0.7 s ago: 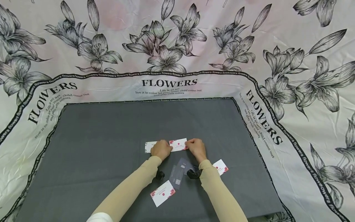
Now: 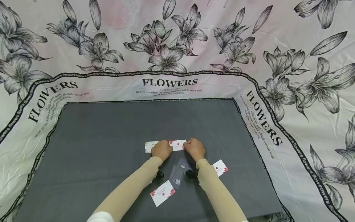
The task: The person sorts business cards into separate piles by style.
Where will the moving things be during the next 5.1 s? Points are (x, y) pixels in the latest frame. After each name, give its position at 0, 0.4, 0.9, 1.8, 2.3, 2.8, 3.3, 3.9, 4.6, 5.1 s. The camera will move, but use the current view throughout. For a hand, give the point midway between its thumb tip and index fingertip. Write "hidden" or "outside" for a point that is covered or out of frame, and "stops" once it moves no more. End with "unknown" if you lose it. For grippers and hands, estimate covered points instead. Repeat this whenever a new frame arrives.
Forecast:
white business card with red flowers: (163, 193) (163, 193) (163, 193) (161, 192) (161, 192) (161, 186) (169, 165) (178, 139) (178, 144) (178, 145)
left hand: (172, 149) (170, 147) (158, 175) (159, 190) (159, 189) (156, 184) (163, 164) (172, 140) (171, 146) (171, 147)
right hand: (188, 144) (187, 144) (173, 174) (167, 185) (169, 184) (170, 179) (179, 161) (190, 138) (189, 142) (189, 144)

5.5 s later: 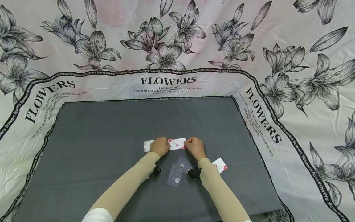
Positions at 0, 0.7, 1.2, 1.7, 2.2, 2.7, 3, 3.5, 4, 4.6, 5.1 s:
dark business card with QR code: (188, 168) (188, 168) (197, 169) (198, 169) (197, 166) (201, 158) (203, 154) (204, 142) stops
left hand: (170, 146) (177, 145) (194, 164) (195, 166) (194, 162) (193, 158) (194, 154) (196, 144) stops
right hand: (188, 142) (193, 144) (201, 166) (202, 169) (204, 164) (208, 158) (211, 152) (210, 140) stops

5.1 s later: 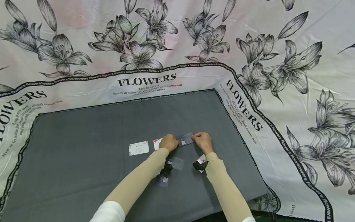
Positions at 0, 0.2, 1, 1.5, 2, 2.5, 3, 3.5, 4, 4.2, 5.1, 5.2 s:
white business card with red flowers: (202, 162) (202, 162) (202, 162) (202, 162) (202, 162) (203, 163) (203, 166) (190, 164) (167, 151) (162, 145) (158, 144) (158, 144)
left hand: (180, 143) (180, 144) (180, 143) (181, 143) (186, 151) (198, 162) (197, 164) (186, 161) (166, 154) (161, 148) (154, 148) (154, 148)
right hand: (195, 136) (195, 136) (195, 137) (196, 136) (207, 146) (207, 155) (208, 162) (194, 158) (181, 147) (178, 140) (174, 142) (174, 142)

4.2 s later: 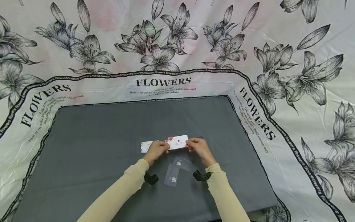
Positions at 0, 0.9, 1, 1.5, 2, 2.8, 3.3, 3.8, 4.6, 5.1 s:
dark business card with QR code: (183, 164) (183, 164) (183, 164) (183, 164) (183, 164) (183, 164) (185, 163) (187, 152) (192, 147) (197, 139)
left hand: (172, 147) (166, 147) (166, 147) (165, 147) (166, 148) (182, 154) (184, 156) (184, 149) (187, 148) (191, 140)
right hand: (189, 141) (185, 143) (185, 143) (185, 144) (187, 146) (193, 158) (192, 162) (194, 154) (203, 145) (207, 136)

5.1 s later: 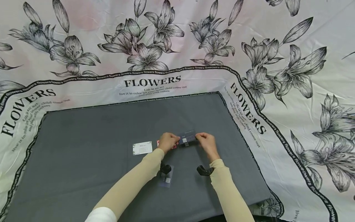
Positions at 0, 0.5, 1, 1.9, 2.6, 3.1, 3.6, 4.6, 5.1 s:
left hand: (182, 139) (185, 141) (185, 142) (183, 142) (183, 143) (178, 151) (155, 181) (161, 185) (161, 184)
right hand: (198, 135) (201, 137) (202, 138) (201, 140) (200, 140) (205, 143) (175, 174) (168, 177) (175, 170)

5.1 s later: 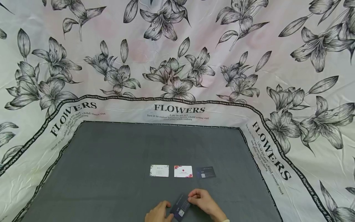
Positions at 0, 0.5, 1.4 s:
dark business card with QR code: (180, 207) (193, 185) (205, 172)
left hand: (175, 209) (187, 189) (199, 172)
right hand: (191, 196) (204, 182) (218, 172)

